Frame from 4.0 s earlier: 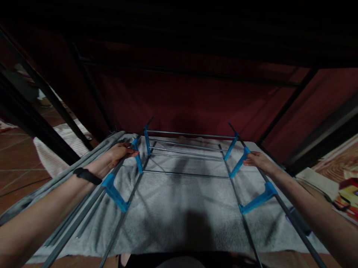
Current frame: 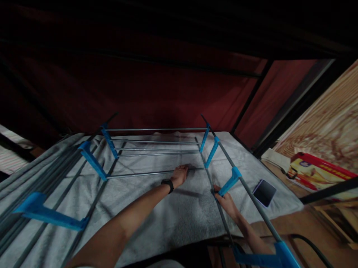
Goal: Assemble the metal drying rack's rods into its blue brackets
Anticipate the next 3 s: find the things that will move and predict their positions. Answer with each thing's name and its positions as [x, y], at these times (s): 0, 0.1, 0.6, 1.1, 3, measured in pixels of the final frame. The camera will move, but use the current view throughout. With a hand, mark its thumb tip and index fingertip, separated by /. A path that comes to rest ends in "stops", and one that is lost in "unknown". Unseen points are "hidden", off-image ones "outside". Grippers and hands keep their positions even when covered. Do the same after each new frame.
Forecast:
right hand: [213, 195]/[208, 190] [213, 194]/[210, 190] [213, 194]/[211, 189] [213, 195]/[211, 190] [204, 166]/[205, 170]

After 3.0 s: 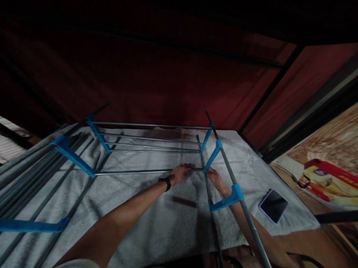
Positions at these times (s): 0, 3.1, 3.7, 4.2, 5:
metal rack frame with blue brackets: [153, 177] [146, 188] stops

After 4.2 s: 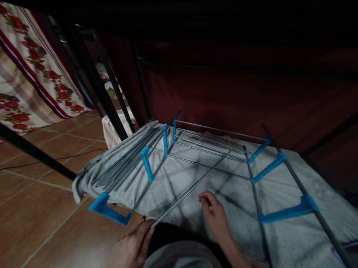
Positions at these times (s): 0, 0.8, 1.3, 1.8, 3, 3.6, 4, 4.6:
gray metal rod: hidden [201, 197] [174, 195] [209, 207] [208, 202] [208, 200] [206, 203] [195, 195]
right hand: [202, 199]/[196, 198] [182, 196]/[178, 189] [165, 196]/[161, 189] [182, 197]/[176, 189] [184, 195]/[179, 190] [182, 193]/[179, 191] [182, 194]/[179, 192] [182, 194]/[182, 187]

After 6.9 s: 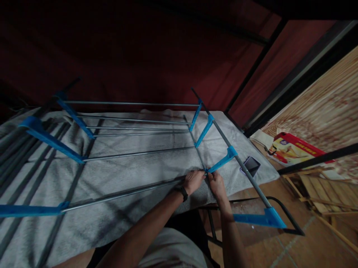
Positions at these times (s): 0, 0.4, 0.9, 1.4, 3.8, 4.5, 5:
left hand: [205, 177]/[205, 177] [204, 177]/[205, 179] [203, 177]/[203, 180] [199, 178]/[202, 180] [58, 230]/[44, 224] [167, 147]/[170, 143] [173, 147]/[179, 144]
right hand: [209, 173]/[207, 175] [209, 172]/[206, 174] [207, 174]/[205, 173] [207, 179]/[204, 175] [206, 181]/[209, 176] [195, 151]/[194, 147] [194, 147]/[194, 148]

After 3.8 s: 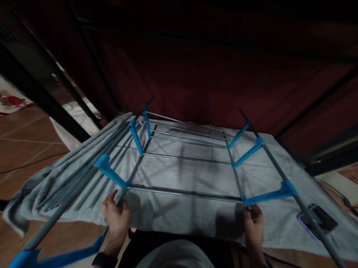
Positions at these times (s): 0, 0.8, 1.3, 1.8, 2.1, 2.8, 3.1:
left hand: [126, 199]/[121, 190] [207, 159]/[210, 156] [212, 161]/[219, 159] [212, 163]/[221, 161] [211, 164]/[220, 162] stops
right hand: [247, 211]/[251, 207] [235, 171]/[235, 167] [235, 167]/[234, 168] stops

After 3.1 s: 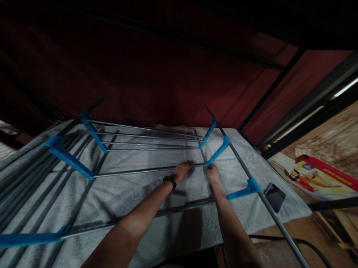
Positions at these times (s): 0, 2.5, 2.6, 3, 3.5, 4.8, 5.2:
metal rack frame with blue brackets: [153, 176] [162, 177] [162, 177] [162, 176] [165, 183] stops
gray metal rod: [152, 170] [162, 174] stops
left hand: [186, 170]/[194, 166] [103, 185]/[104, 179] [103, 185]/[104, 180] [106, 184]/[106, 179] [118, 200]/[110, 184] outside/[13, 260] outside

